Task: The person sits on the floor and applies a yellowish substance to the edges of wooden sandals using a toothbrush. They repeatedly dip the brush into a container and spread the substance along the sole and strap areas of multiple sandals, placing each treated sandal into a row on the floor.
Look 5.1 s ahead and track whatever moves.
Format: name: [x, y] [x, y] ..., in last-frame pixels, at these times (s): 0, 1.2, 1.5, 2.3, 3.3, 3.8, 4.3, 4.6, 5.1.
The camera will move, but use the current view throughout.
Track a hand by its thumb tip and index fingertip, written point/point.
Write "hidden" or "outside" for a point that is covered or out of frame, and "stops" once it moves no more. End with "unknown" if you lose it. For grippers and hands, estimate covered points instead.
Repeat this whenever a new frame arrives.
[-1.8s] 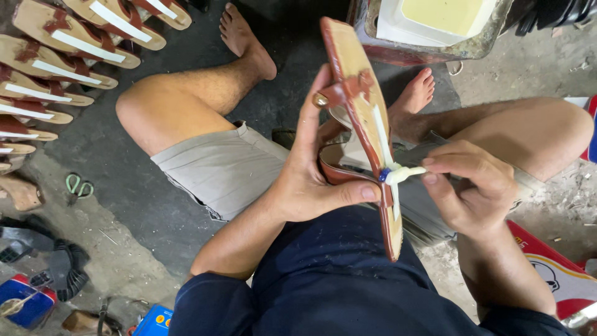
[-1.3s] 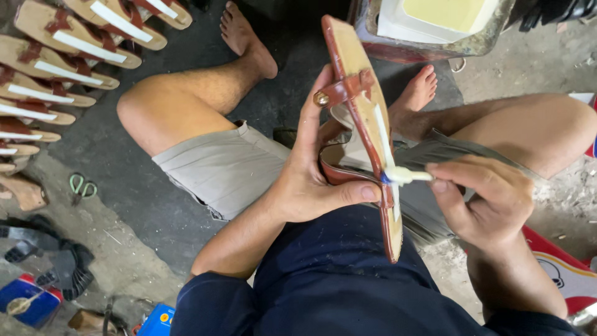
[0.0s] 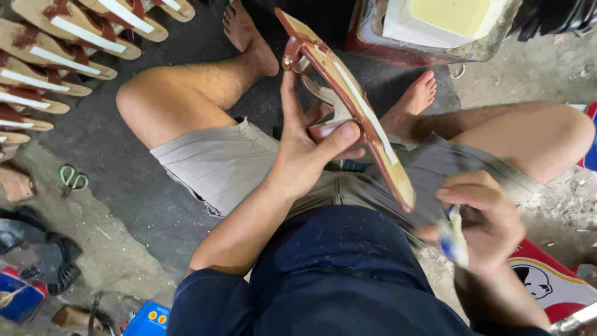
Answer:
blue and white toothbrush: [454, 229] [499, 69] [405, 161] [399, 175] [445, 106] [433, 131] [425, 148] [410, 164] [419, 135]
tan sandal with brown straps: [345, 107] [358, 104] [389, 99] [376, 98] [416, 153] [391, 172] [375, 176] [371, 152] [389, 160]
left hand: [348, 131]/[294, 65] [349, 135]/[335, 102] [370, 137]/[366, 150] [369, 138]/[368, 127] [380, 173]/[397, 124] [375, 172]/[394, 117] [371, 164]/[392, 112] [364, 141]/[374, 87] [358, 133]/[379, 84]
right hand: [418, 212]/[445, 189] [512, 81]/[510, 71] [419, 175]/[416, 158] [410, 175]/[415, 170] [453, 124]/[460, 111] [442, 135]/[452, 130] [436, 140]/[445, 137] [420, 157]/[424, 154] [437, 149]/[445, 142]

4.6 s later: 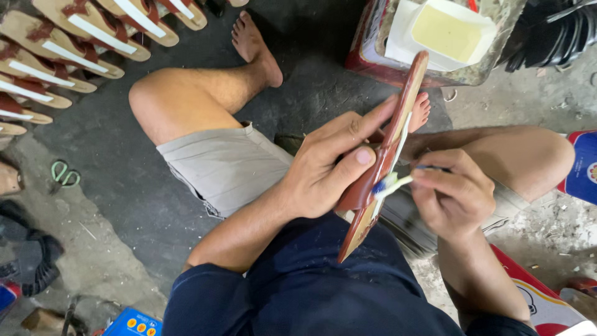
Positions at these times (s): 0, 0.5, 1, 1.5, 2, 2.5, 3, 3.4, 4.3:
blue and white toothbrush: [407, 179] [416, 153] [403, 165] [436, 138] [410, 148] [474, 91] [459, 107] [468, 107] [478, 104]
tan sandal with brown straps: [383, 159] [393, 169] [420, 106] [461, 89] [396, 140] outside outside outside outside
left hand: [371, 153]/[382, 106] [364, 146]/[383, 105] [390, 142]/[353, 76] [364, 192]/[358, 146] [355, 184]/[316, 99] [261, 37]/outside outside outside outside
right hand: [416, 173]/[420, 170] [431, 166]/[439, 161] [433, 130]/[410, 119] [471, 79]/[442, 57] [420, 88]/[406, 65] [426, 98]/[444, 89] [415, 120]/[435, 111] [430, 120]/[448, 110] [433, 124]/[452, 114]

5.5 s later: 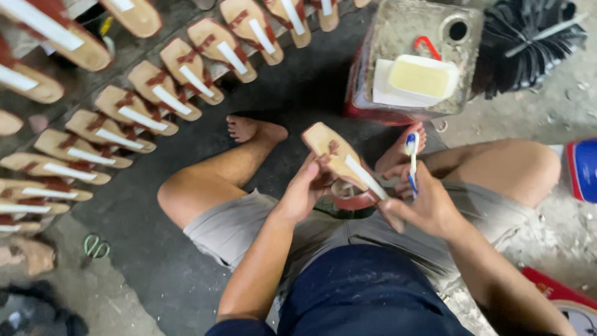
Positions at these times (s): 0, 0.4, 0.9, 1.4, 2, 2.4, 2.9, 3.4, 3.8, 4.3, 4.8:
blue and white toothbrush: [412, 164] [461, 105] [448, 82] [483, 119] [391, 169] [396, 193] [394, 202] [394, 202] [403, 205] [400, 214] [405, 196]
tan sandal with brown straps: [351, 174] [354, 188] [358, 172] [385, 161] [390, 156] [387, 154] [381, 151] [378, 153] [384, 166] [370, 172] [371, 179]
left hand: [313, 164]/[329, 147] [317, 187]/[329, 165] [361, 204]/[334, 155] [383, 203]/[351, 151] [382, 224]/[366, 184] [384, 219]/[364, 183] [384, 216]/[363, 179] [387, 212]/[367, 176] [389, 224]/[369, 172] [387, 229]/[360, 164] [387, 233]/[372, 162]
right hand: [387, 201]/[405, 175] [468, 114]/[471, 102] [463, 93]/[461, 87] [494, 125]/[491, 118] [409, 180]/[408, 170] [413, 189]/[414, 181] [410, 203]/[412, 196] [406, 202]/[410, 195] [414, 198]/[418, 192] [412, 202]/[416, 196] [416, 191]/[421, 185]

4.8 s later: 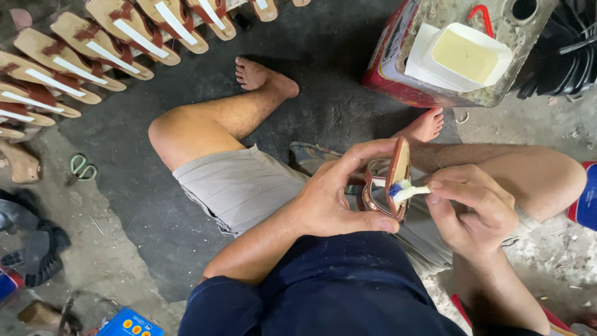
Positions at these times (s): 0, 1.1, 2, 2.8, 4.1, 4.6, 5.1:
blue and white toothbrush: [416, 190] [431, 176] [414, 179] [473, 61] [413, 182] [413, 204] [411, 210]
tan sandal with brown straps: [396, 179] [380, 198] [380, 203] [355, 204] [384, 191] [373, 165] [358, 151]
left hand: [389, 229]/[389, 146] [364, 184]/[389, 140] [354, 176]/[385, 143] [345, 219]/[347, 147] [378, 223]/[363, 127] [379, 211]/[339, 106] [370, 195]/[319, 99]
right hand: [430, 187]/[439, 183] [439, 171]/[445, 169] [433, 180]/[440, 180] [493, 76]/[491, 73] [427, 179]/[430, 174] [427, 198]/[434, 192] [428, 204]/[431, 197]

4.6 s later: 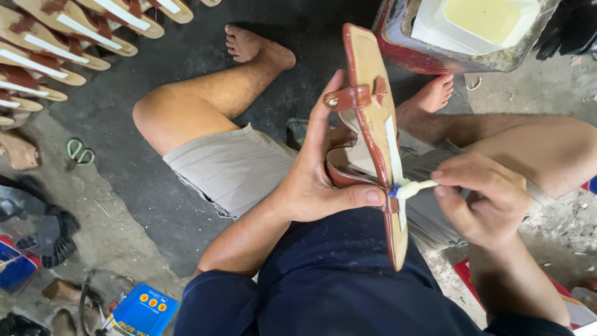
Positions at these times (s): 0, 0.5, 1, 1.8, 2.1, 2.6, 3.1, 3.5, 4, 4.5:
blue and white toothbrush: [420, 186] [418, 192] [418, 185] [427, 223] [484, 150] [494, 10] [450, 134] [395, 161] [397, 181] [424, 131]
tan sandal with brown straps: [375, 147] [357, 132] [343, 122] [360, 108] [385, 114] [356, 120] [357, 114] [367, 112] [364, 112] [397, 150]
left hand: [382, 199]/[334, 80] [372, 181]/[311, 72] [366, 169]/[291, 77] [342, 112]/[309, 66] [383, 152]/[372, 93] [368, 145]/[328, 86] [360, 147]/[341, 147] [370, 149]/[364, 160] [368, 143]/[361, 131] [385, 194]/[393, 137]
right hand: [436, 178]/[444, 173] [437, 185]/[440, 178] [438, 184]/[442, 174] [407, 191]/[432, 178] [428, 137]/[445, 133] [520, 30]/[513, 24] [462, 145]/[462, 127] [411, 170]/[412, 160] [407, 183]/[413, 176] [431, 148]/[441, 136]

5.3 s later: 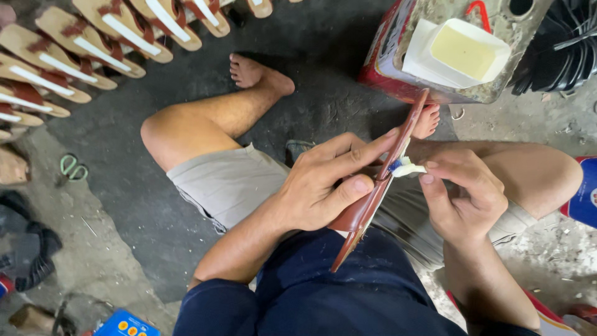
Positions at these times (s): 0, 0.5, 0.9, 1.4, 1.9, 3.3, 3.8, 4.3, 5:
blue and white toothbrush: [415, 169] [404, 181] [398, 181] [475, 228] [344, 120] outside outside outside [419, 166]
tan sandal with brown straps: [379, 183] [378, 171] [376, 173] [327, 172] [303, 116] outside outside outside hidden
tan sandal with brown straps: hidden hidden hidden hidden hidden hidden hidden outside [354, 159]
left hand: [368, 183]/[385, 137] [365, 166]/[376, 121] [363, 162]/[378, 121] [322, 102]/[376, 138] [291, 84]/[323, 86] [310, 90]/[309, 75] unknown
right hand: [425, 169]/[433, 166] [410, 178]/[418, 176] [412, 182]/[418, 178] [400, 208]/[432, 188] [342, 131]/[341, 99] outside outside [578, 96]/outside [386, 204]/[400, 193]

